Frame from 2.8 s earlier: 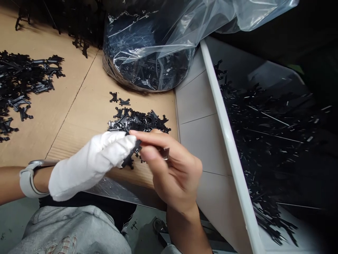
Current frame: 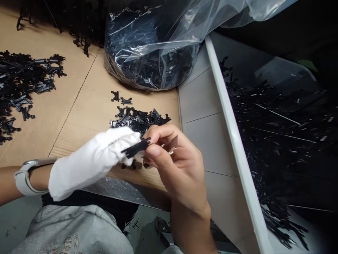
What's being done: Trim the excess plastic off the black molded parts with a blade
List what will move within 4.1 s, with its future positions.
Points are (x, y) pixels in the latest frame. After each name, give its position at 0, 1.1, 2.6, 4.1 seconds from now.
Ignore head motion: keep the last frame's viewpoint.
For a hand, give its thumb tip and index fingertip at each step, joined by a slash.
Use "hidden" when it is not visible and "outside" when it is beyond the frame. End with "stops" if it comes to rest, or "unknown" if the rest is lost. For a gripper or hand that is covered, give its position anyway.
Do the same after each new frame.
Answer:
small metal trimming blade: (168, 147) (149, 147) (145, 155) (164, 147)
black molded plastic part: (137, 147) (142, 140) (137, 129) (67, 113)
left hand: (137, 135)/(136, 152) (135, 135)/(120, 151) (132, 127)/(125, 140) (80, 118)/(81, 124)
right hand: (141, 143)/(144, 150) (141, 148)/(129, 133) (133, 157)/(140, 122) (136, 138)/(134, 128)

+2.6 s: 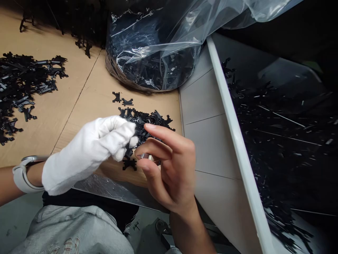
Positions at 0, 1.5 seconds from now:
small metal trimming blade: (147, 157) (166, 149)
black molded plastic part: (139, 131) (69, 114)
left hand: (133, 129)/(127, 142) (82, 119)/(82, 126)
right hand: (134, 159)/(142, 124) (137, 140)/(135, 129)

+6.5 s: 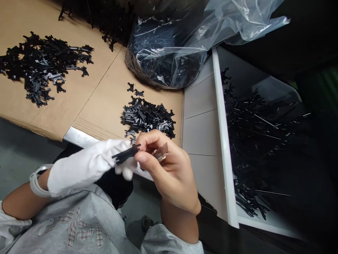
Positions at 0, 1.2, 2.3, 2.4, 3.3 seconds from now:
small metal trimming blade: (160, 153) hidden (151, 162) (152, 158) (155, 144)
black molded plastic part: (127, 154) hidden (130, 152) (128, 144) (67, 96)
right hand: (128, 147)/(135, 155) (139, 159)/(134, 144) (123, 159)/(125, 141) (127, 152)/(127, 137) (140, 139)/(141, 133)

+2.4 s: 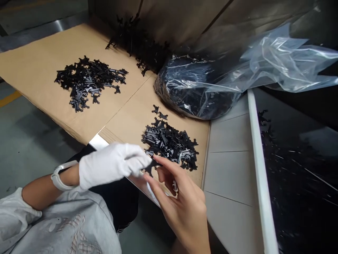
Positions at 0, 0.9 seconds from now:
small metal trimming blade: (175, 187) (175, 172)
black molded plastic part: (151, 165) (98, 105)
left hand: (145, 151)/(139, 161) (100, 109)/(96, 107)
right hand: (147, 172)/(151, 157) (160, 162)/(160, 155)

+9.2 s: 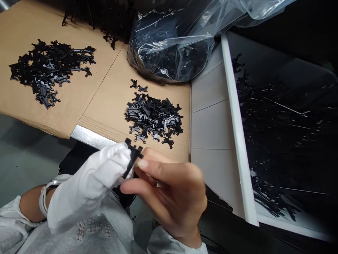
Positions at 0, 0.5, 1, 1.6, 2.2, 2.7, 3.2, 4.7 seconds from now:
small metal trimming blade: hidden (154, 147) (152, 145) (150, 152) (136, 161) (128, 170) (145, 165) (150, 136)
black molded plastic part: hidden (129, 156) (129, 156) (125, 142) (124, 150) (121, 141) hidden (59, 107)

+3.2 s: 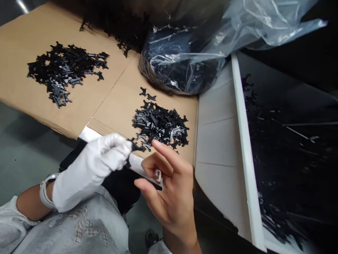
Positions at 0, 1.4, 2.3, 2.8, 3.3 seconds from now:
small metal trimming blade: (158, 175) (162, 146) (144, 175) (141, 175) hidden
black molded plastic part: hidden (140, 130) (130, 151) (133, 174) (135, 170)
right hand: (132, 173)/(150, 139) (135, 129)/(138, 132) (128, 172)/(129, 162) (131, 180)/(130, 147) (131, 178)/(132, 151)

